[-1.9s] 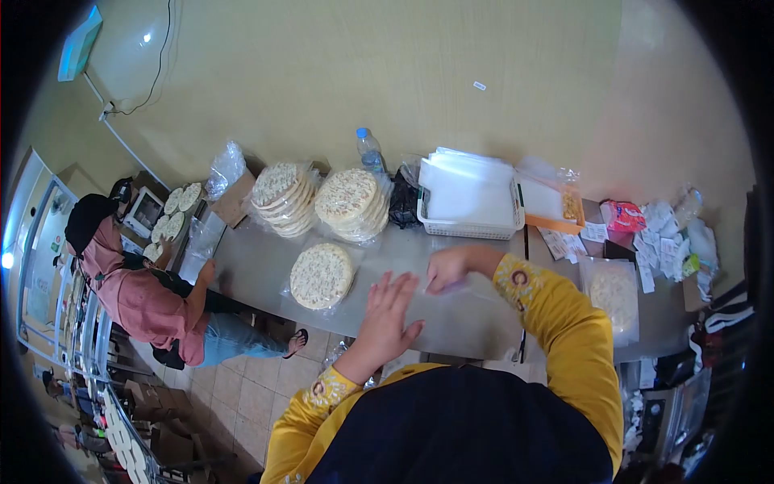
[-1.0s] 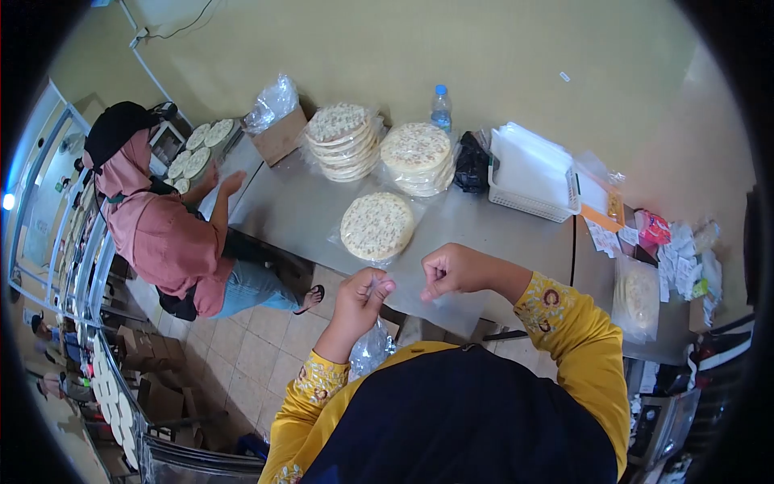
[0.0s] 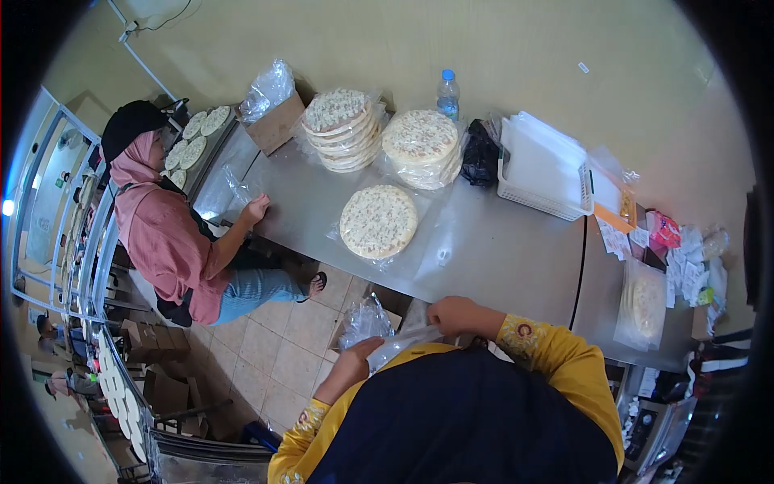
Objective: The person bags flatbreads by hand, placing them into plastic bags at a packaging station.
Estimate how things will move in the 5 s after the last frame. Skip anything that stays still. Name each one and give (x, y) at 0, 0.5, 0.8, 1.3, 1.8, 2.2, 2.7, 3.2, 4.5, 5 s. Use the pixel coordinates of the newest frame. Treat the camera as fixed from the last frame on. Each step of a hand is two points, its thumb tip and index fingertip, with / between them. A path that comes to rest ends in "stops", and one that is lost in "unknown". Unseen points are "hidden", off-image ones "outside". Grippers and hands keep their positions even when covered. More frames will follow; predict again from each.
clear plastic bag: (406, 339) (354, 341) (352, 336) (347, 341) (385, 290) (498, 231) (522, 239) (512, 241) (480, 284) (544, 275)
wrapped round flatbread: (379, 220) (378, 221) (373, 219) (458, 261) (487, 283) (509, 300) (535, 320) (531, 294) (492, 289) (555, 277)
left hand: (366, 358)/(379, 340) (332, 376)/(327, 342) (330, 379)/(325, 345) (326, 373)/(319, 334) (366, 335)/(358, 280) (497, 265)/(508, 226) (521, 268)/(539, 237) (518, 281)/(530, 268) (520, 331)/(516, 329) (549, 341)/(551, 337)
right hand: (438, 330)/(439, 323) (394, 227)/(404, 230) (386, 213)/(390, 212) (496, 245)/(471, 245) unknown

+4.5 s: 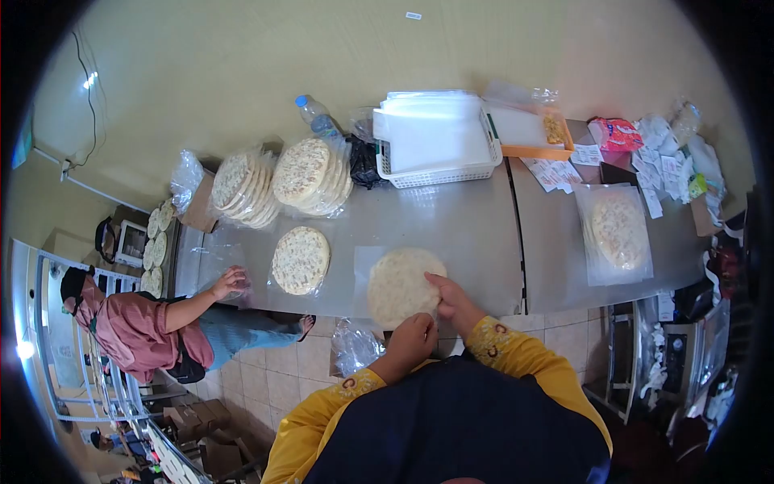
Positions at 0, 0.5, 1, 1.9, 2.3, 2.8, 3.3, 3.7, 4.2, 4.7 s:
clear plastic bag: (399, 286) (460, 253) (619, 229) stops
wrapped round flatbread: (406, 288) (467, 252) (623, 229) stops
clear plastic bag: hidden hidden hidden hidden (431, 131) (426, 128) (413, 328) (319, 358) (296, 388) (286, 371)
left hand: (435, 327)/(430, 325) (472, 329)/(472, 324) (582, 302)/(585, 295) (453, 308)/(450, 303) (405, 364)/(403, 359) (395, 334)/(381, 317) (383, 316)/(381, 318) (299, 347)/(299, 340) (270, 376)/(269, 372) (273, 381)/(277, 369)
right hand: (427, 269)/(412, 272) (525, 259)/(490, 240) (659, 266)/(649, 233) (543, 136)/(554, 115) (458, 155)/(456, 131) (437, 159)/(443, 158) (398, 287)/(404, 298) (340, 355)/(348, 348) (283, 384)/(293, 372) (295, 364)/(290, 357)

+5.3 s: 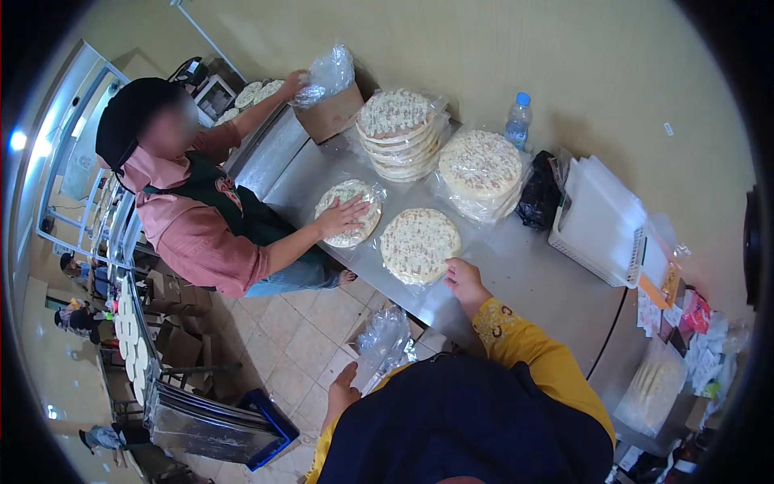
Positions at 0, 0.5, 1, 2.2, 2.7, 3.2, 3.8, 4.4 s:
wrapped round flatbread: (420, 246) (423, 246) (492, 319) (521, 420) hidden hidden hidden (531, 329)
clear plastic bag: (380, 357) (364, 363) (320, 322) (553, 313) (581, 331) (580, 323) (560, 334) (525, 325)
left hand: (352, 393)/(353, 366) (337, 399)/(335, 369) (295, 376)/(289, 338) (531, 344)/(556, 321) (548, 369)/(575, 360) (547, 356)/(545, 355) (546, 387)/(544, 384) (529, 391)/(528, 387)
right hand: (446, 259)/(448, 259) (432, 251)/(432, 241) (535, 314)/(511, 300) (573, 426)/(564, 408) unknown

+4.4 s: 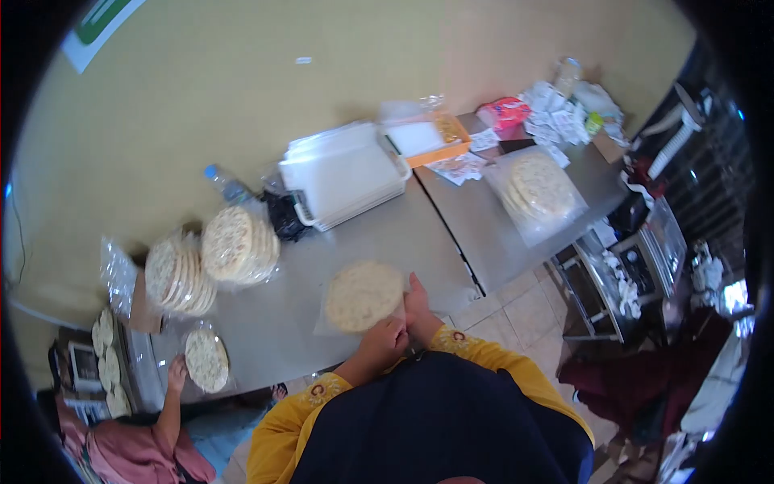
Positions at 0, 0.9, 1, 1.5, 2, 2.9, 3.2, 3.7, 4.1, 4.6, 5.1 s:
wrapped round flatbread: (364, 296) (545, 176) (547, 175) (538, 183) stops
clear plastic bag: (360, 299) (543, 178) (544, 178) (538, 192) stops
clear plastic bag: hidden hidden hidden hidden hidden (336, 164) (333, 164) (332, 149) (415, 253) (456, 285) (453, 348)
left hand: (407, 334)/(403, 333) (558, 220)/(558, 215) (557, 220)/(554, 216) (553, 234)/(546, 232) (464, 257)/(457, 261) (316, 330)/(316, 331) (327, 335)/(328, 335) (355, 327)/(356, 327) (391, 288)/(399, 269) (425, 284)/(421, 294) (448, 325)/(429, 340)
right hand: (407, 274)/(381, 278) (598, 195)/(572, 172) (596, 181)/(573, 168) (584, 202)/(581, 214) (513, 156)/(512, 155) (319, 191)/(335, 174) (308, 198)/(320, 188) (324, 180)/(330, 181) (459, 215)/(454, 214) (485, 223)/(477, 204) (437, 299)/(432, 301)

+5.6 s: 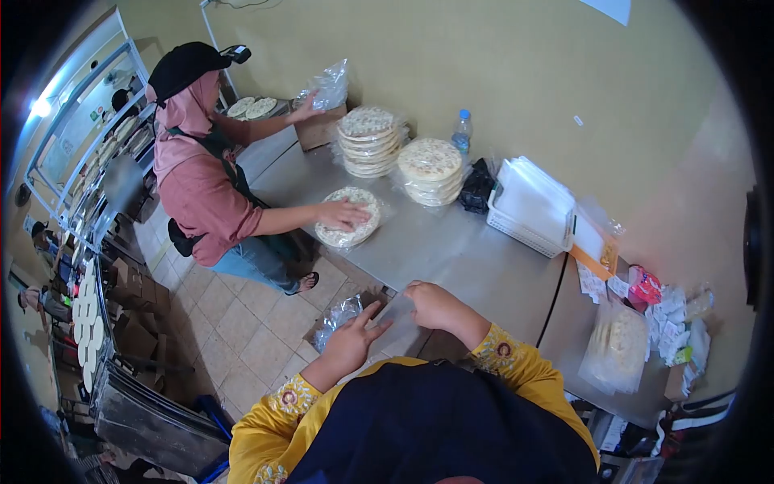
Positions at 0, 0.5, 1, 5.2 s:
clear plastic bag: (394, 327) (360, 315) (355, 291) (478, 277)
left hand: (366, 339)/(384, 321) (323, 326)/(333, 304) (327, 309)/(331, 287) (493, 299)/(488, 296)
right hand: (417, 312)/(406, 296) (383, 312)/(373, 290) (446, 170)/(450, 174) unknown

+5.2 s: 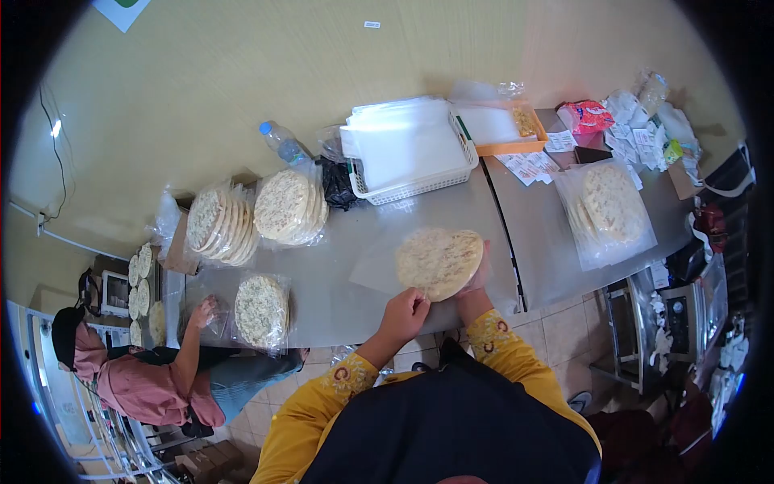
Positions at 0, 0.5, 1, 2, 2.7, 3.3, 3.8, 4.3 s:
clear plastic bag: (409, 263) (409, 282) (395, 306) (539, 243) (546, 228) stops
wrapped round flatbread: hidden (428, 282) (398, 308) (538, 239) (545, 226) stops
clear plastic bag: hidden hidden hidden hidden (403, 144) (429, 286) (357, 379) (337, 420)
left hand: (428, 302)/(422, 302) (418, 338)/(413, 337) (426, 377)/(425, 371) (431, 314)/(432, 310) (399, 301)/(399, 299) (390, 301)/(372, 272) (333, 374)/(329, 373) (301, 422)/(298, 415)

